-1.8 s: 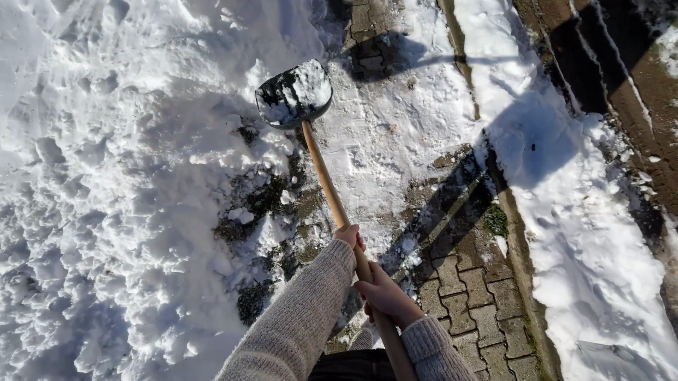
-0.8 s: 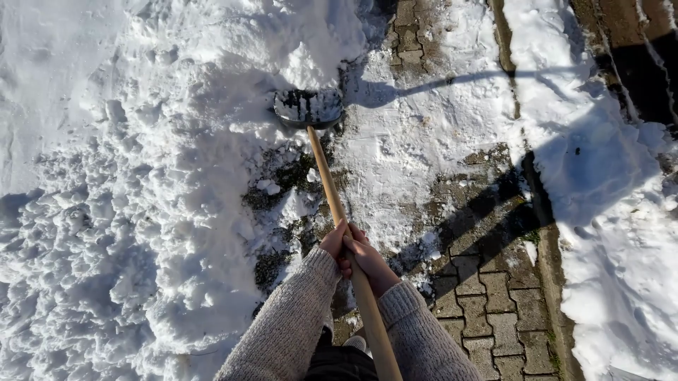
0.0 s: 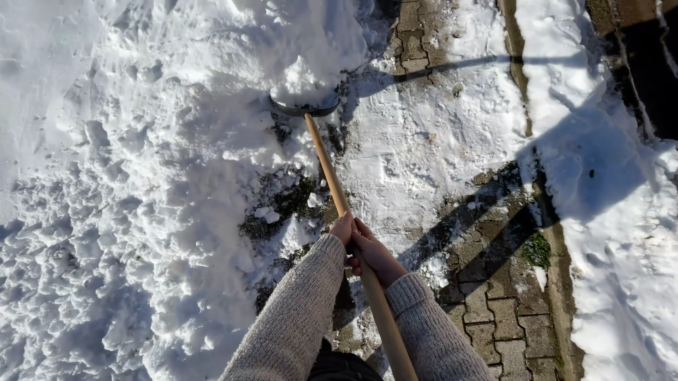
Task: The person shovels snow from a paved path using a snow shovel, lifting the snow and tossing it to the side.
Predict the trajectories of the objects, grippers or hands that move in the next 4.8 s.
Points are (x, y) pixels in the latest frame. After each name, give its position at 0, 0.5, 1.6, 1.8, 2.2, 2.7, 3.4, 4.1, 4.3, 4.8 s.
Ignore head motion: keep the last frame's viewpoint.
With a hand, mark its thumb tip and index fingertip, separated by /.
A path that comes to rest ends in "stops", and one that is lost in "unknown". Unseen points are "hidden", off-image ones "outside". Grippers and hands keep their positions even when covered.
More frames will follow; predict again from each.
snow shovel with black blade and wooden handle: (325, 164) (323, 145) (324, 167) (296, 173) (199, 213) (351, 213) (348, 195) (336, 140) (337, 142) (341, 155)
left hand: (356, 210)/(351, 226) (351, 198)/(348, 207) (352, 215)/(354, 227) (332, 214)/(334, 225) (258, 242)/(262, 254) (386, 258)/(388, 270) (372, 244)/(375, 252) (362, 190)/(362, 197) (362, 190)/(361, 197) (367, 208)/(365, 214)
right hand: (352, 232)/(354, 220) (343, 228)/(345, 227) (352, 277)/(354, 269) (336, 291)/(340, 276) (295, 349)/(298, 316) (391, 337)/(391, 318) (376, 292)/(373, 279) (353, 218)/(354, 212) (353, 219)/(355, 216) (357, 243)/(359, 237)

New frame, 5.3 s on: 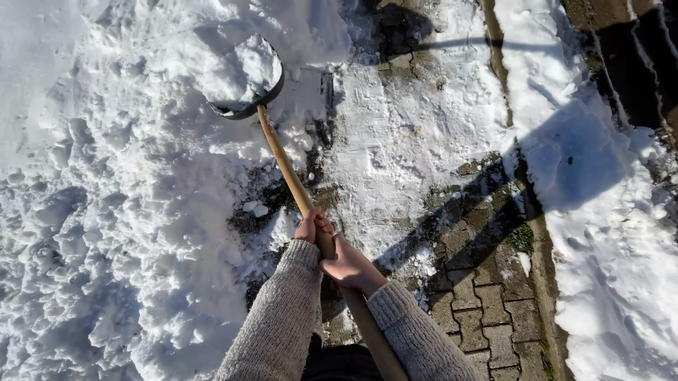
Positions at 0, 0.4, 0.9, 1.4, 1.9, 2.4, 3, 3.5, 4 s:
snow shovel with black blade and wooden handle: (281, 159) (160, 206) (223, 196) (352, 216) (343, 196) (330, 145) (329, 134) (295, 145) (189, 214)
left hand: (321, 206)/(322, 215) (224, 252)/(228, 255) (282, 233)/(282, 243) (386, 261)/(384, 267) (364, 231)/(376, 247) (350, 188)/(357, 200) (347, 180)/(350, 191) (323, 195)/(327, 206) (244, 257)/(257, 260)
right hand: (322, 265)/(329, 252) (265, 326)/(263, 290) (309, 316)/(308, 286) (389, 322)/(387, 302) (375, 283)/(376, 271) (348, 216)/(356, 213) (338, 211)/(343, 209) (329, 249)/(333, 230) (289, 341)/(285, 299)

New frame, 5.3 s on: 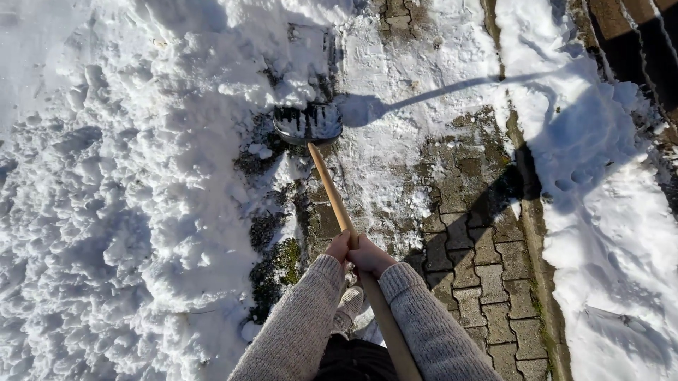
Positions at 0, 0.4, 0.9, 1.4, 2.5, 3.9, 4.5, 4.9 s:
snow shovel with black blade and wooden handle: (328, 186) (301, 195) (294, 190) (306, 169) (339, 147) (296, 71) (343, 129) (338, 102)
left hand: (353, 228)/(349, 235) (306, 253)/(307, 246) (302, 251)/(298, 240) (326, 238)/(314, 228) (359, 203)/(356, 204) (327, 126)/(331, 139) (363, 183)/(366, 187) (363, 142)/(357, 153)
right hand: (342, 256)/(348, 246) (297, 240)/(312, 231) (286, 228)/(302, 215) (306, 217)/(314, 211) (359, 204)/(364, 207) (326, 146)/(330, 139) (357, 180)/(359, 186) (349, 146)/(350, 155)

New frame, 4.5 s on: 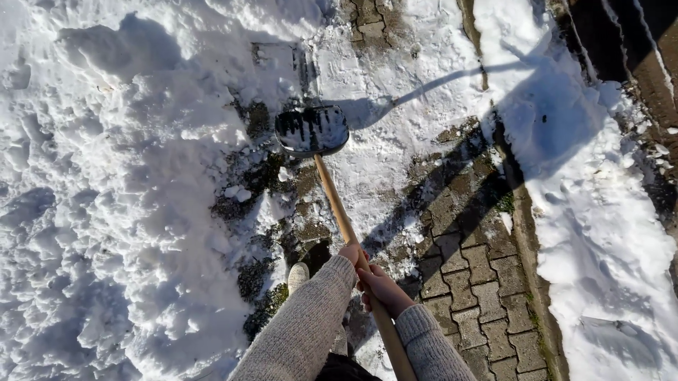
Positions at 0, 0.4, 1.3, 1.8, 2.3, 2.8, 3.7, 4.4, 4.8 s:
snow shovel with black blade and wooden handle: (333, 197) (324, 164) (316, 113) (318, 125) (279, 116) (178, 168) (405, 267) (382, 307) (345, 344)
left hand: (359, 244)/(364, 249) (356, 206)/(350, 212) (321, 167)/(328, 169) (340, 177)/(339, 184) (316, 182)/(313, 191) (246, 211)/(249, 225) (422, 288)/(413, 292) (410, 336)/(394, 322) (358, 368)/(360, 364)
right hand: (356, 270)/(359, 275) (343, 224)/(344, 228) (330, 159)/(333, 168) (326, 209)/(330, 206) (313, 235)/(314, 222) (285, 295)/(286, 270) (426, 360)/(426, 334) outside/(388, 353) outside

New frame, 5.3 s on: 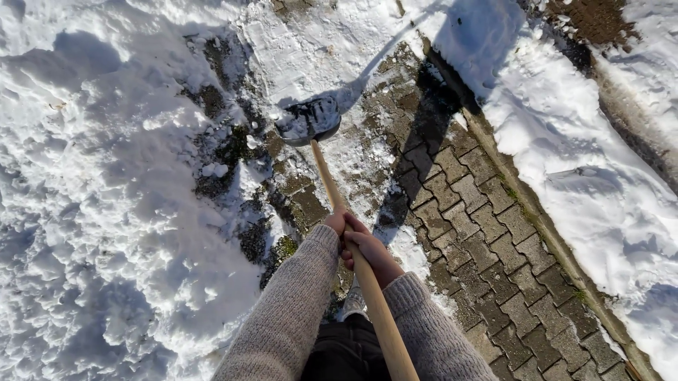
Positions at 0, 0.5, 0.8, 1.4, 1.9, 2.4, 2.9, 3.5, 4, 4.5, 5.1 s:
snow shovel with black blade and wooden handle: (329, 182) (339, 172) (341, 183) (340, 193) (339, 195) (339, 193) (339, 183) (340, 180) (332, 189) (339, 204) (337, 190)
left hand: (352, 200)/(351, 221) (364, 200)/(358, 213) (351, 200)/(355, 210) (378, 227)/(370, 227) (373, 224)/(367, 230) (378, 224)/(372, 231) (376, 206)/(372, 211) (375, 201)/(371, 207) (365, 215)/(360, 222) (365, 256)/(359, 258) (364, 239)/(374, 251)
right hand: (346, 234)/(344, 214) (362, 219)/(356, 202) (378, 244)/(356, 225) (357, 271)/(363, 283) (359, 272)/(362, 285) (363, 271)/(368, 285) (361, 246)/(367, 261) (360, 239)/(367, 254) (348, 263)/(355, 273) (386, 302)/(372, 283) (374, 282)/(379, 254)

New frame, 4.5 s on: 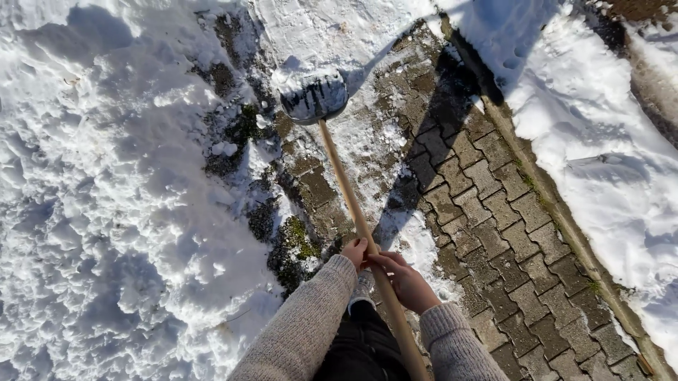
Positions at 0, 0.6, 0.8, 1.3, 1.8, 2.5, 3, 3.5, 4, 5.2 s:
snow shovel with black blade and wooden handle: (342, 180) (340, 165) (339, 154) (360, 148) (373, 126) (356, 99) (344, 75) (344, 32) outside outside
left hand: (367, 234)/(362, 237) (367, 216)/(377, 229) (362, 201)/(377, 213) (382, 201)/(397, 210) (387, 170)/(405, 180) (361, 140)/(377, 145) (368, 111)/(366, 125) (375, 76)/(367, 94) (315, 8)/(327, 22) (350, 5)/(361, 21)
right hand: (386, 278)/(372, 259) (374, 257)/(381, 231) (369, 241)/(377, 219) (410, 244)/(413, 214) (422, 195)/(421, 177) (381, 134)/(382, 132) (372, 116)/(373, 115) (390, 65)/(384, 59) (319, 1)/(323, 5) outside

